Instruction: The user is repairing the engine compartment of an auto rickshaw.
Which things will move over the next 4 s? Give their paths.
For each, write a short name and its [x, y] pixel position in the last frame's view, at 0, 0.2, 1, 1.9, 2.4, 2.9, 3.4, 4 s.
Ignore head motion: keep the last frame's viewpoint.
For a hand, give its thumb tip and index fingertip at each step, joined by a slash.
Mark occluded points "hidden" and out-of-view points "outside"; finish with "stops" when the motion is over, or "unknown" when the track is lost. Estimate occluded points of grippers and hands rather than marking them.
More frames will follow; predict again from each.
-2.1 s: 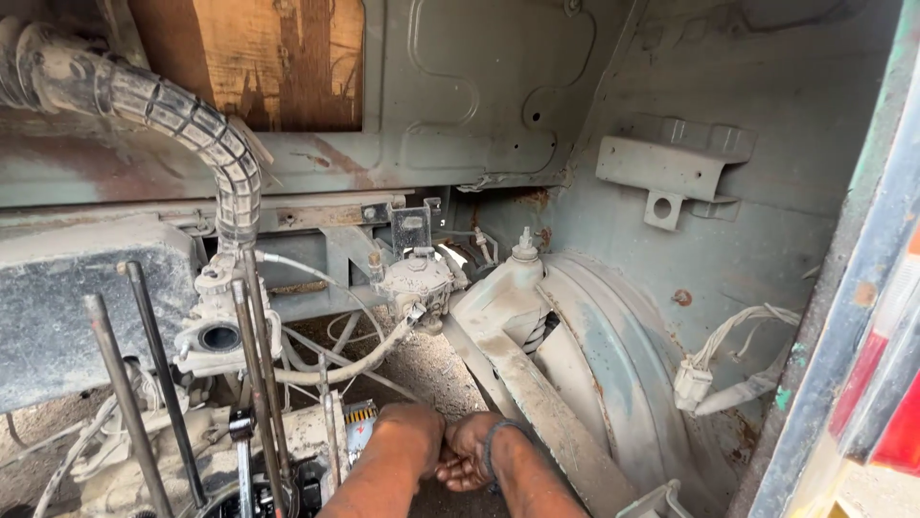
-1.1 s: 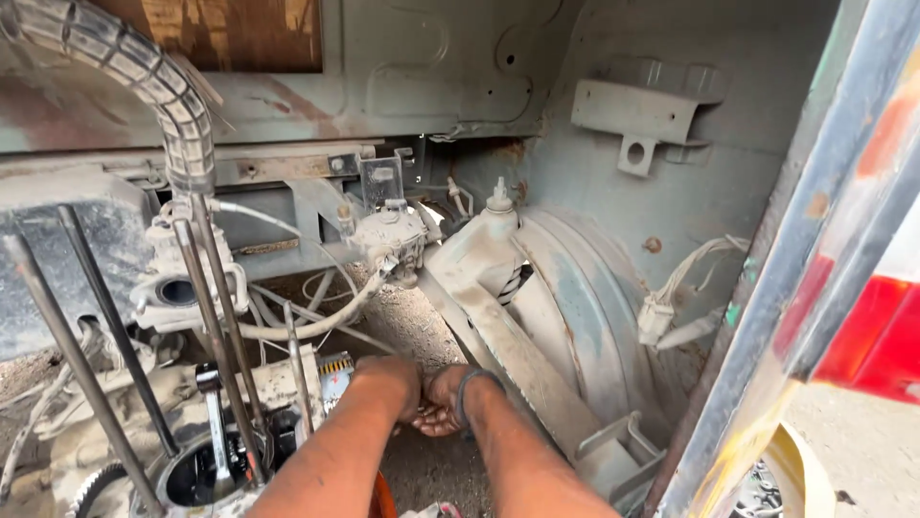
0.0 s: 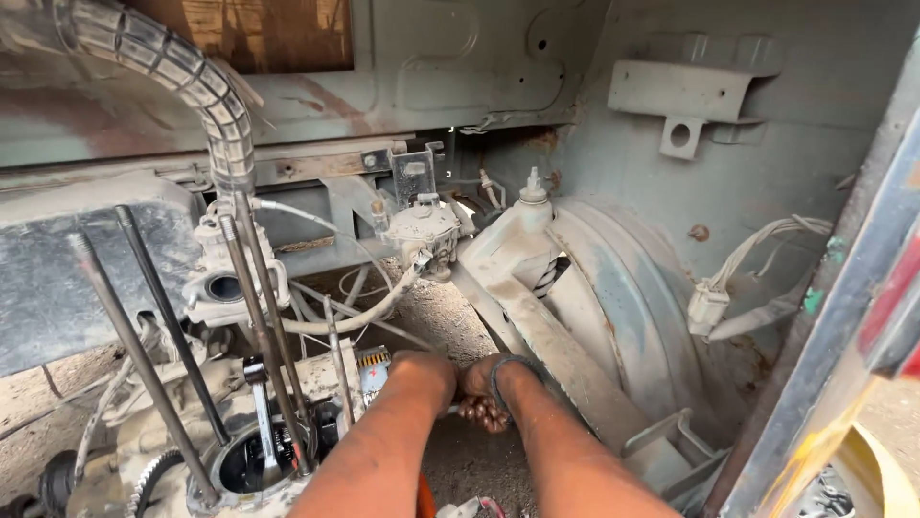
left hand: [433, 407]/[435, 390] [426, 411]/[423, 396] [426, 408]/[435, 398] [429, 415]/[431, 402] [426, 413]/[428, 400] [424, 419]/[427, 400] [426, 403]/[428, 394] [433, 389]/[437, 369]
right hand: [454, 401]/[465, 412] [457, 403]/[459, 416] [455, 385]/[457, 402] [459, 396]/[456, 395] [459, 395]/[454, 395] [459, 387]/[456, 399] [448, 394]/[453, 413] [453, 358]/[445, 374]

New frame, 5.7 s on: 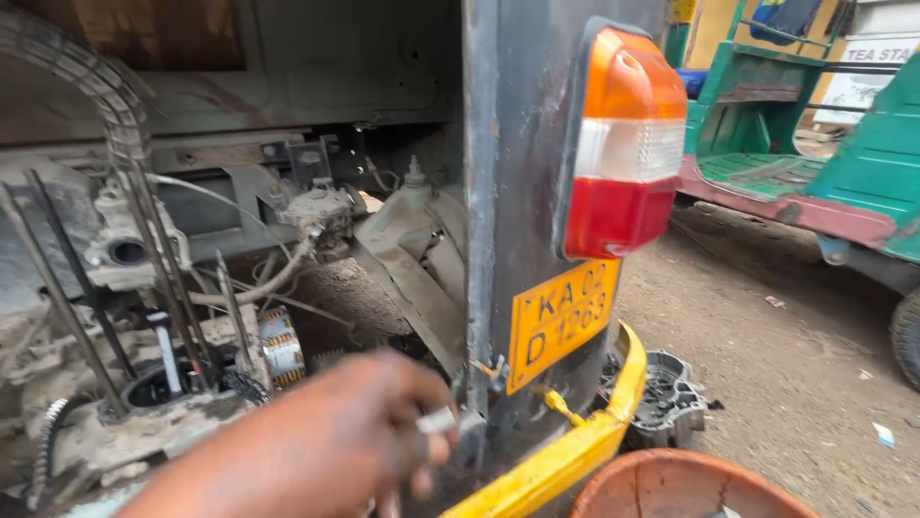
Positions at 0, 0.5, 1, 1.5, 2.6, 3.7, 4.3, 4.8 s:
left hand: [458, 440]/[463, 423] [311, 273]/[313, 262] [310, 266]/[314, 261] [311, 266]/[308, 260] [316, 331]/[331, 326] [313, 332]/[329, 326] [320, 335]/[324, 334] [341, 337]/[331, 341]

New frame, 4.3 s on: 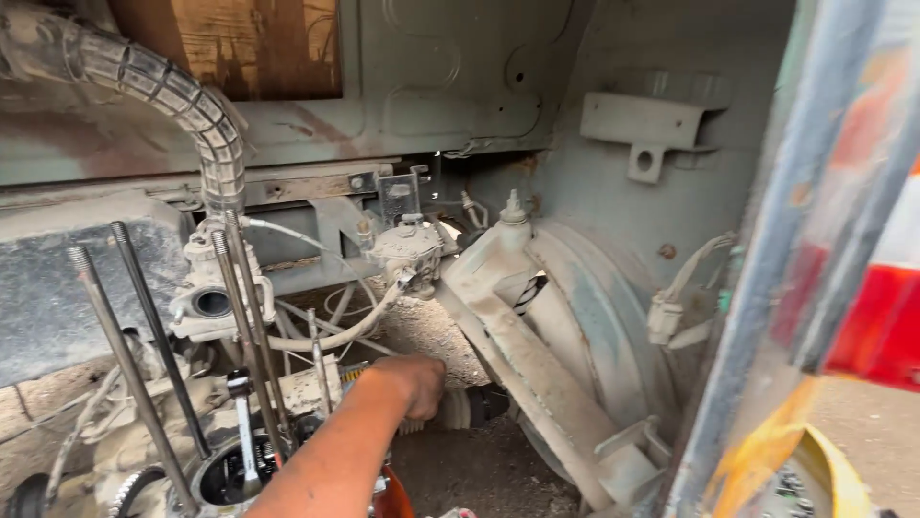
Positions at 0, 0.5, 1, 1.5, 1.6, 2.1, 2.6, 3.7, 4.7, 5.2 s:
L-shaped steel wrench handle: hidden hidden [489, 393] [469, 392] [471, 379] [461, 414] [465, 402] hidden hidden hidden
left hand: [419, 404]/[421, 400] [442, 407]/[429, 410] [428, 410]/[423, 408] [417, 413]/[422, 407] [416, 412]/[422, 406] [424, 416]/[432, 405] [429, 405]/[453, 408] [440, 407]/[443, 412] [435, 416]/[444, 393] [434, 404]/[447, 385]

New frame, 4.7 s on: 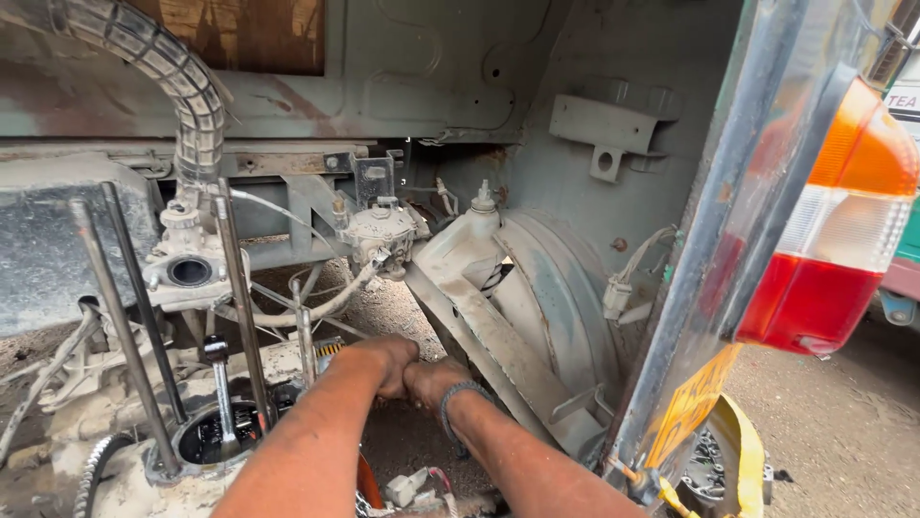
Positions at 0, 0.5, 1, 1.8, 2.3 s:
L-shaped steel wrench handle: hidden hidden [429, 418] [415, 409] [409, 418]
right hand: [411, 385]/[413, 392] [420, 412]/[430, 421] [431, 444]/[431, 446] [425, 431]/[425, 431] [424, 441]/[414, 443]

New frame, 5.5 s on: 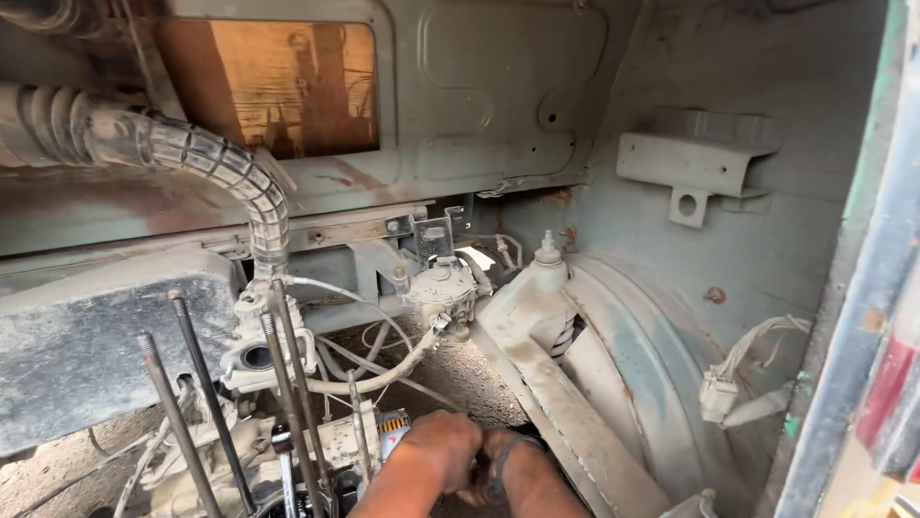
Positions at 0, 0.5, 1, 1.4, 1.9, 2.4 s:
L-shaped steel wrench handle: hidden [475, 490] [476, 489] [478, 488] [479, 487] [508, 479]
left hand: [467, 488]/[461, 462] [441, 476]/[450, 457] [448, 482]/[449, 466] [449, 483]/[450, 464] [448, 477]/[453, 448] [449, 476]/[455, 439]

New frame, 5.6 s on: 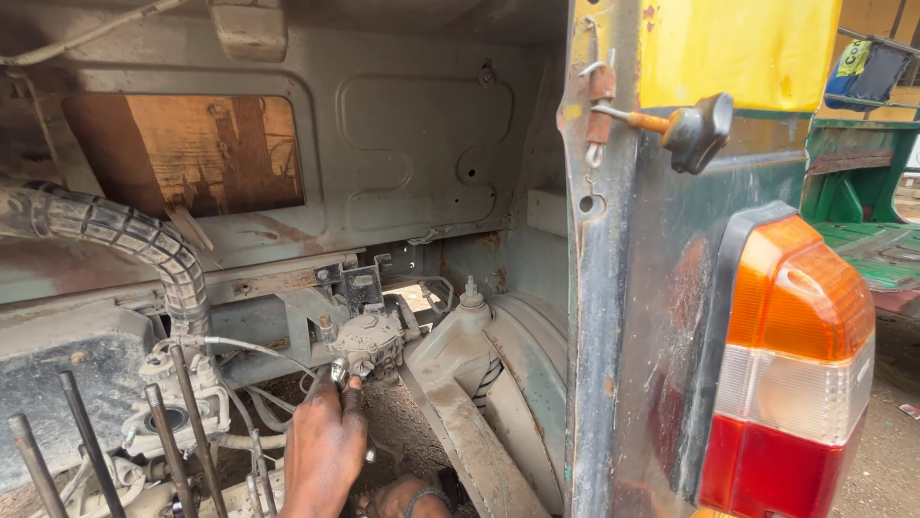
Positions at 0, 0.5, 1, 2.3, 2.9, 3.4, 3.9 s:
L-shaped steel wrench handle: [351, 409] [362, 411] [386, 432] [398, 454] [384, 457] [391, 437] [403, 443]
chrome socket with extension: hidden hidden outside hidden outside [368, 516] [371, 515]
left hand: [352, 380]/[341, 384] [367, 387]/[357, 397] [382, 386]/[378, 410] [392, 365]/[386, 352] [384, 362]/[386, 358] [384, 370]/[378, 356] [406, 375]/[411, 361]

